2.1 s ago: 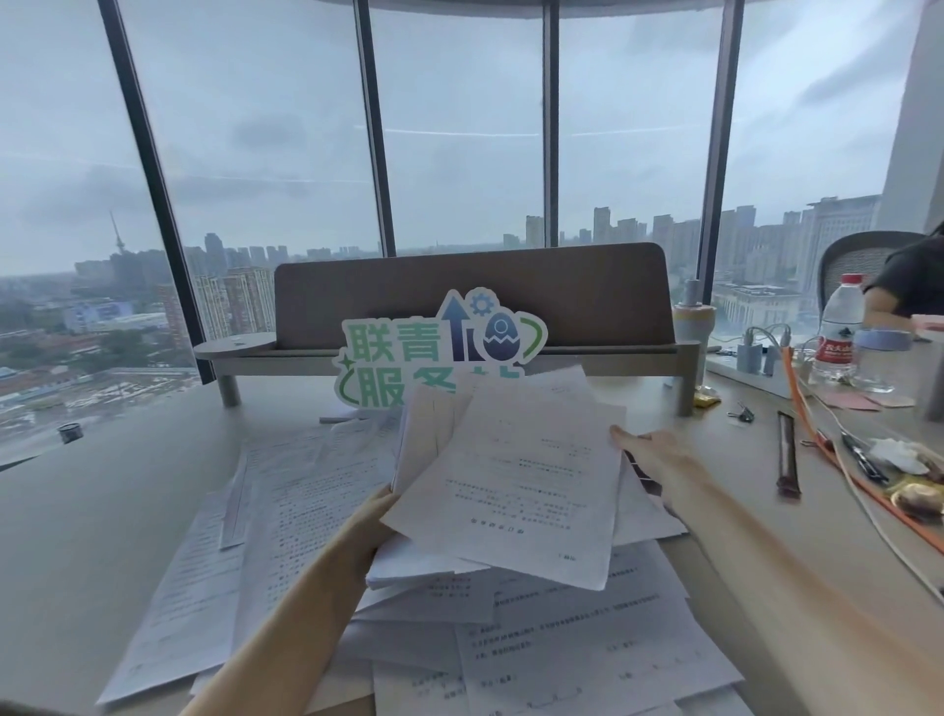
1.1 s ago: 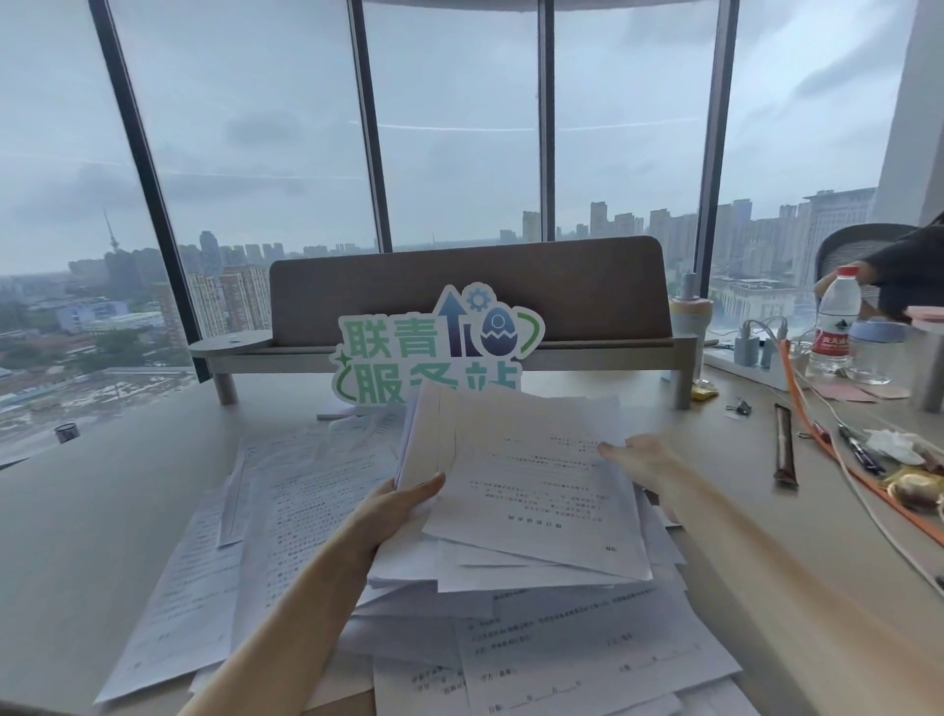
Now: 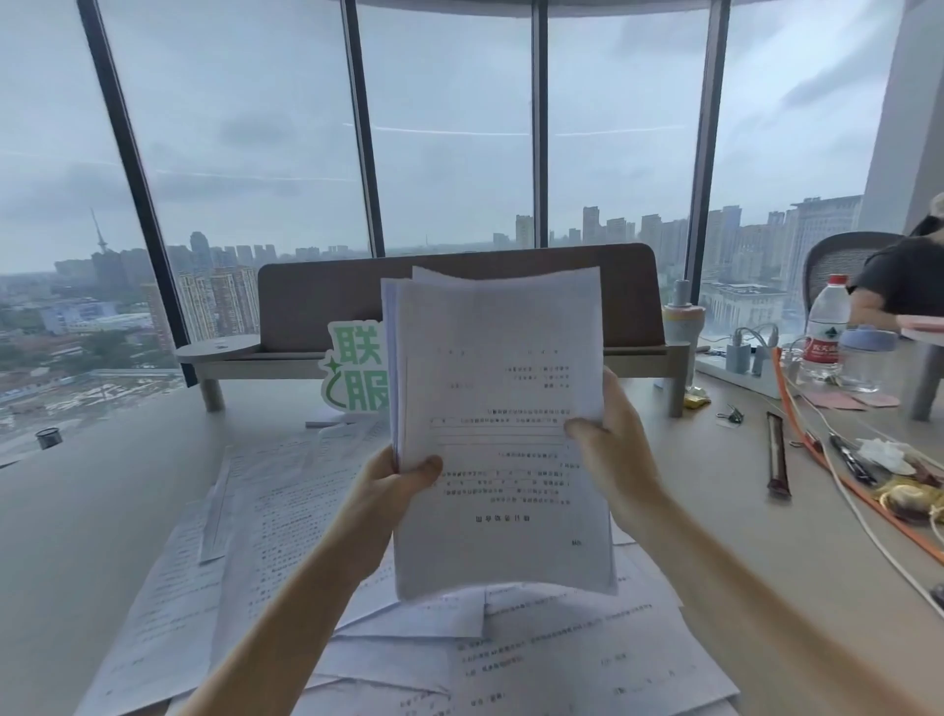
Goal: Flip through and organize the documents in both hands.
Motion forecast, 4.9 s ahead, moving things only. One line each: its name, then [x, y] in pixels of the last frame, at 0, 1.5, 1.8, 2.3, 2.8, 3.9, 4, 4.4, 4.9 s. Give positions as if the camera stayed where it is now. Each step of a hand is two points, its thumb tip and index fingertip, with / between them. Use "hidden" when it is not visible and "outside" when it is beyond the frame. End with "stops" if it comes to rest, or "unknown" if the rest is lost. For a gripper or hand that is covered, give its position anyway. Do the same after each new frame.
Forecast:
thick stack of printed documents: [501, 435] [457, 498] [448, 494] [455, 508] [460, 511] [447, 488] [454, 499] [460, 514] [456, 510]
bunch of printed form sheets: hidden [573, 483] [573, 483] [562, 497] [558, 494] [592, 461] [606, 461] [598, 503] [597, 482]
left hand: [442, 463]/[446, 447] [415, 491]/[415, 504] [397, 491]/[400, 508] [407, 501]/[409, 513] [412, 502]/[414, 514] [401, 487]/[406, 509] [406, 493]/[410, 514] [416, 508]/[419, 519] [410, 498]/[415, 510]
right hand: [571, 429]/[562, 372] [581, 460]/[593, 473] [581, 509]/[596, 519] [580, 504]/[606, 478] [582, 498]/[595, 497] [608, 482]/[621, 482] [615, 474]/[628, 473] [611, 488]/[611, 478] [612, 475]/[618, 475]

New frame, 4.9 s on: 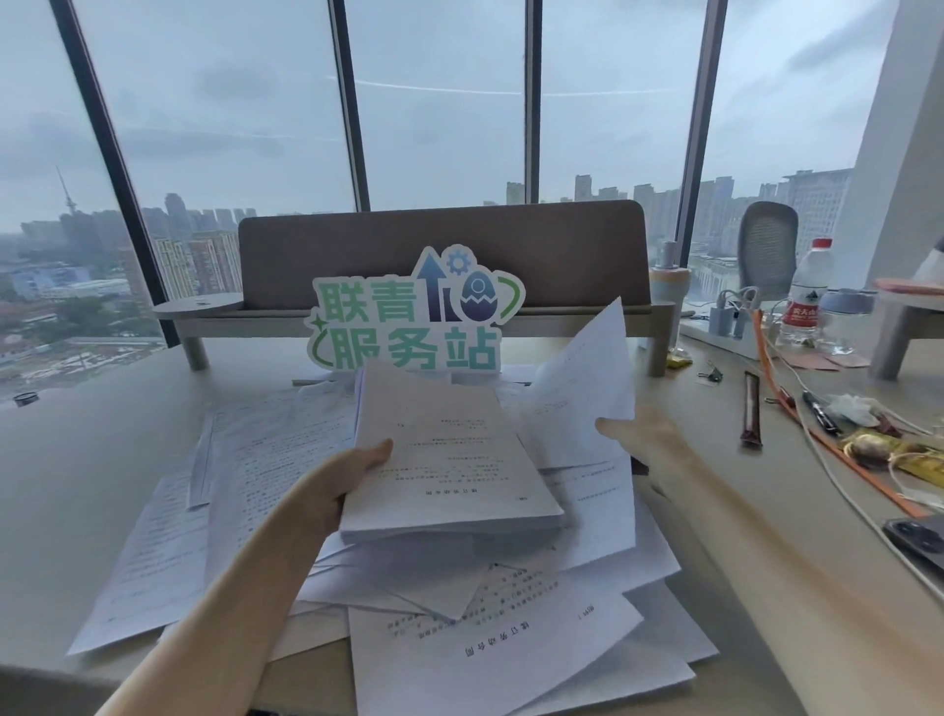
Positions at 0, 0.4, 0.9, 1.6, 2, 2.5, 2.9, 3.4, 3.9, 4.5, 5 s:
thick stack of printed documents: [443, 458] [441, 454] [442, 473] [425, 464] [455, 457] [463, 451] [473, 457] [473, 459] [471, 456] [484, 348] [473, 379]
bunch of printed form sheets: [578, 428] [574, 455] [569, 385] [499, 423] [505, 430] [498, 439] [500, 449] [500, 457] hidden hidden hidden
left hand: [397, 446]/[402, 457] [392, 447]/[397, 460] [404, 461]/[403, 468] [419, 426]/[410, 426] [417, 451]/[409, 451] [399, 427]/[409, 449] [410, 427]/[408, 444] [413, 437]/[414, 447] [416, 441]/[424, 448] [423, 390]/[431, 375] [432, 424]/[441, 414]
right hand: [593, 425]/[599, 425] [576, 431]/[597, 441] [533, 325]/[542, 334] [562, 408]/[565, 404] [571, 408]/[572, 417] [577, 408]/[565, 415] [556, 403]/[558, 417] [575, 437]/[563, 424] [537, 422]/[523, 417] [564, 364]/[554, 314] [533, 387]/[552, 337]

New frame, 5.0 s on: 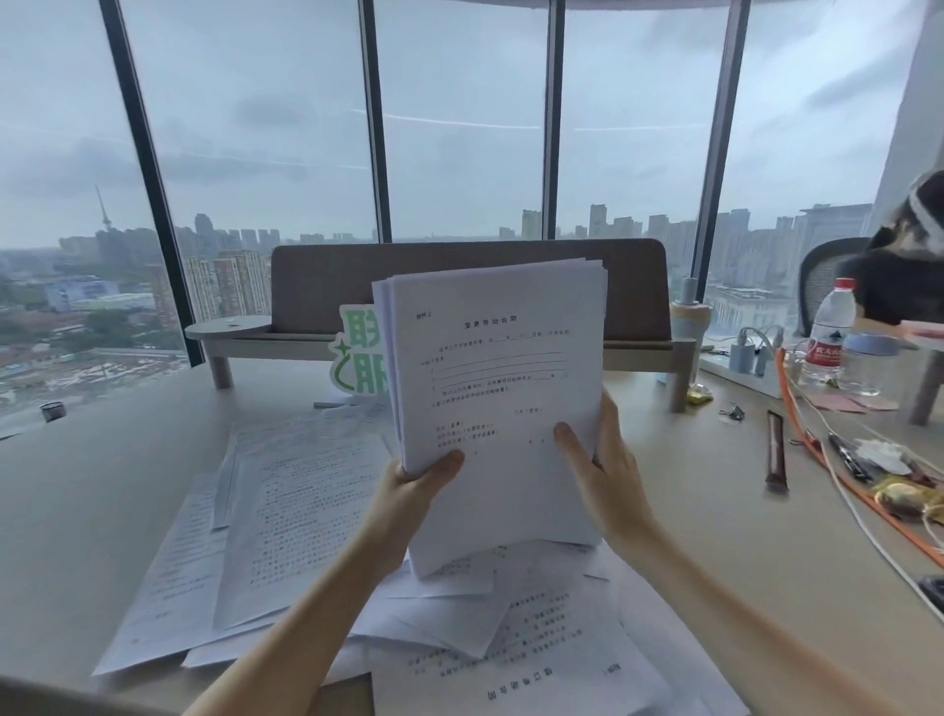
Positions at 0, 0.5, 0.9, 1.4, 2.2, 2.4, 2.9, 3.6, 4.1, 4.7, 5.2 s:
thick stack of printed documents: [499, 413] [474, 454] [477, 503] [477, 506] [465, 505] [474, 503] [466, 490] [455, 479] [457, 471] [459, 458] [494, 468]
bunch of densely printed sheets: hidden [596, 490] [596, 490] [591, 479] [587, 418] [587, 380] [569, 360] [552, 451] [554, 449] [522, 458] [514, 463]
left hand: [457, 457]/[467, 447] [436, 461]/[439, 466] [433, 494]/[431, 506] [434, 495]/[434, 505] [437, 496]/[430, 507] [435, 497]/[434, 508] [437, 464]/[433, 486] [434, 454]/[446, 455] [438, 478]/[437, 477] [421, 462]/[414, 458] [435, 441]/[446, 464]
right hand: [559, 424]/[578, 375] [603, 461]/[621, 476] [596, 481]/[626, 463] [598, 479]/[607, 488] [572, 365]/[591, 373] [560, 329]/[577, 339] [564, 241]/[563, 262] [617, 398]/[631, 402] [621, 404]/[630, 408] [599, 449]/[587, 460] [578, 449]/[572, 464]

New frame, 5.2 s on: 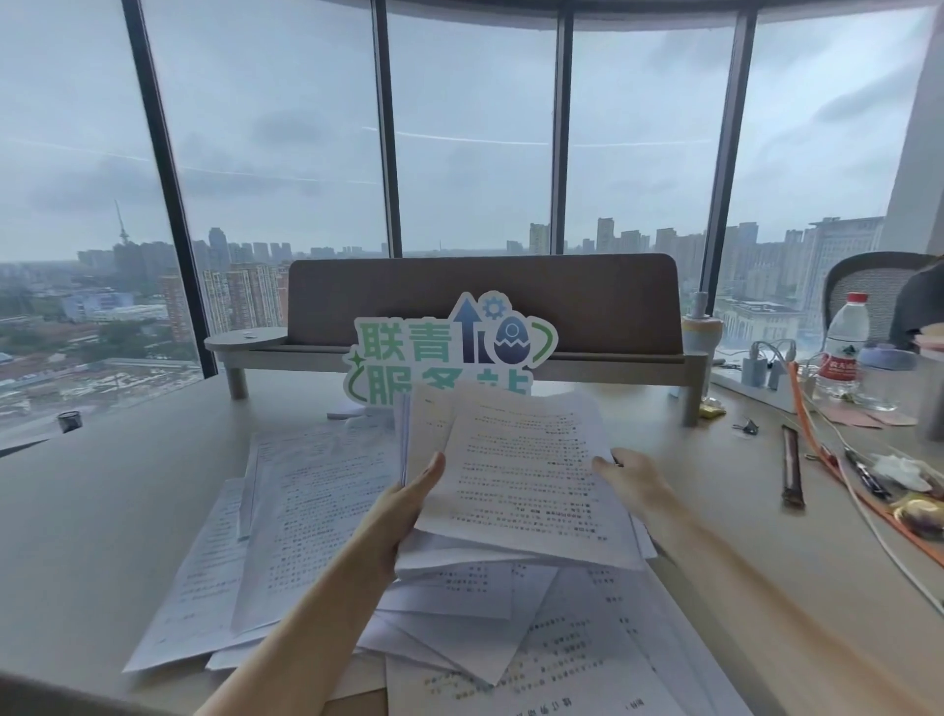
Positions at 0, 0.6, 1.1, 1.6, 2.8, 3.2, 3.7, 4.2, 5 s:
thick stack of printed documents: [509, 480] [523, 439] [520, 415] [527, 426] [509, 485] [483, 515] [487, 518] [479, 513] [474, 488]
bunch of loose text pages: hidden hidden hidden hidden hidden [594, 488] [601, 487] [599, 487] [628, 449]
left hand: [452, 452]/[461, 476] [468, 478]/[470, 461] [469, 437]/[481, 433] [467, 441]/[485, 439] [450, 469]/[458, 480] [434, 502]/[437, 509] [439, 503]/[440, 505] [438, 502]/[439, 506] [428, 491]/[431, 498]
right hand: [592, 462]/[586, 477] [587, 447]/[581, 414] [573, 383]/[640, 319] [594, 302]/[590, 261] [570, 440]/[554, 444] [621, 489]/[625, 495] [578, 505]/[583, 487] [580, 461]/[590, 464] [560, 376]/[589, 368]

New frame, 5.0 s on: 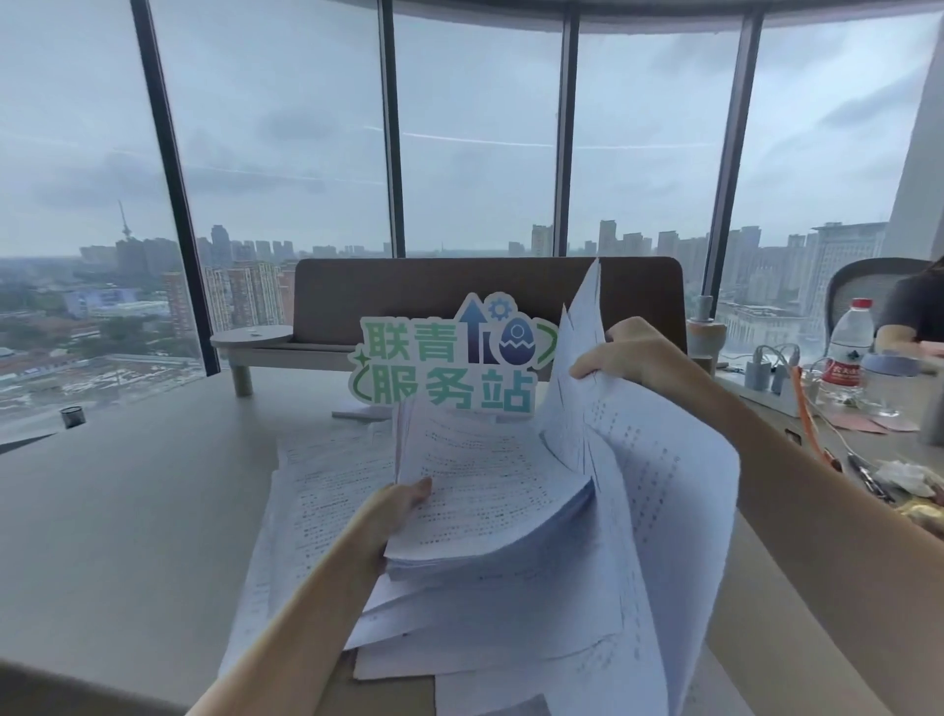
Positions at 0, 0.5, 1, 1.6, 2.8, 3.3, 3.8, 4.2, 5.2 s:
thick stack of printed documents: [479, 487] [485, 501] [439, 493] [447, 492] [507, 505] [517, 509] [520, 497] [523, 494] [524, 430]
bunch of loose text pages: [634, 450] [667, 420] [605, 454] [544, 502] [544, 521] [539, 514] hidden hidden hidden
left hand: [434, 490]/[436, 497] [437, 493]/[438, 500] [439, 432]/[432, 456] [471, 506]/[469, 500] [440, 464]/[440, 482] [449, 452]/[451, 479] [459, 448]/[473, 481] [481, 482]/[474, 481] [484, 455]/[479, 441]
right hand: [567, 377]/[596, 370] [561, 315]/[600, 313] [588, 309]/[605, 317] [597, 451]/[608, 452] [592, 510]/[580, 491] [586, 479]/[590, 469] [578, 470]/[565, 466] [580, 482]/[577, 460] [594, 315]/[629, 228]

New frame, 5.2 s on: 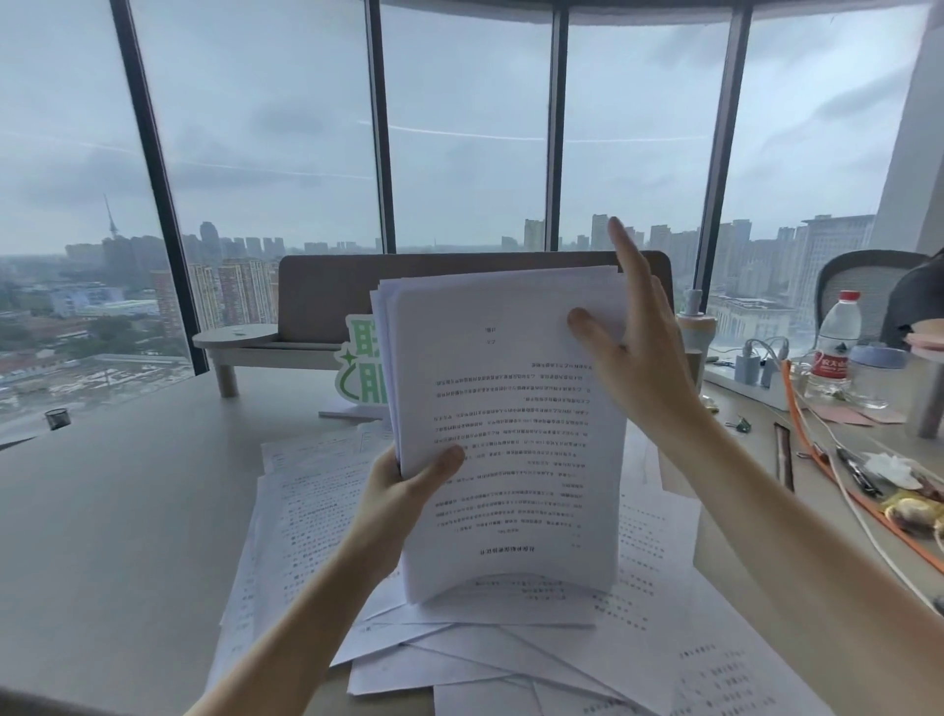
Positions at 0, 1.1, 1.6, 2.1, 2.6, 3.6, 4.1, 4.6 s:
thick stack of printed documents: [507, 431] [468, 518] [469, 512] [471, 519] [473, 523] [475, 522] [474, 515] [474, 523]
bunch of printed contract pages: [649, 561] [649, 561] [625, 545] [623, 545] [623, 545] [626, 530] [617, 502] [635, 484]
left hand: [467, 457]/[463, 442] [426, 496]/[426, 512] [423, 487]/[420, 504] [428, 501]/[425, 513] [429, 501]/[427, 512] [431, 503]/[430, 513] [428, 492]/[429, 505] [434, 503]/[432, 515]
right hand: [578, 311]/[613, 222] [582, 466]/[615, 470] [597, 503]/[619, 464] [621, 494]/[655, 464] [619, 494]/[649, 461] [630, 504]/[646, 506] [610, 477]/[624, 487] [581, 378]/[599, 386]

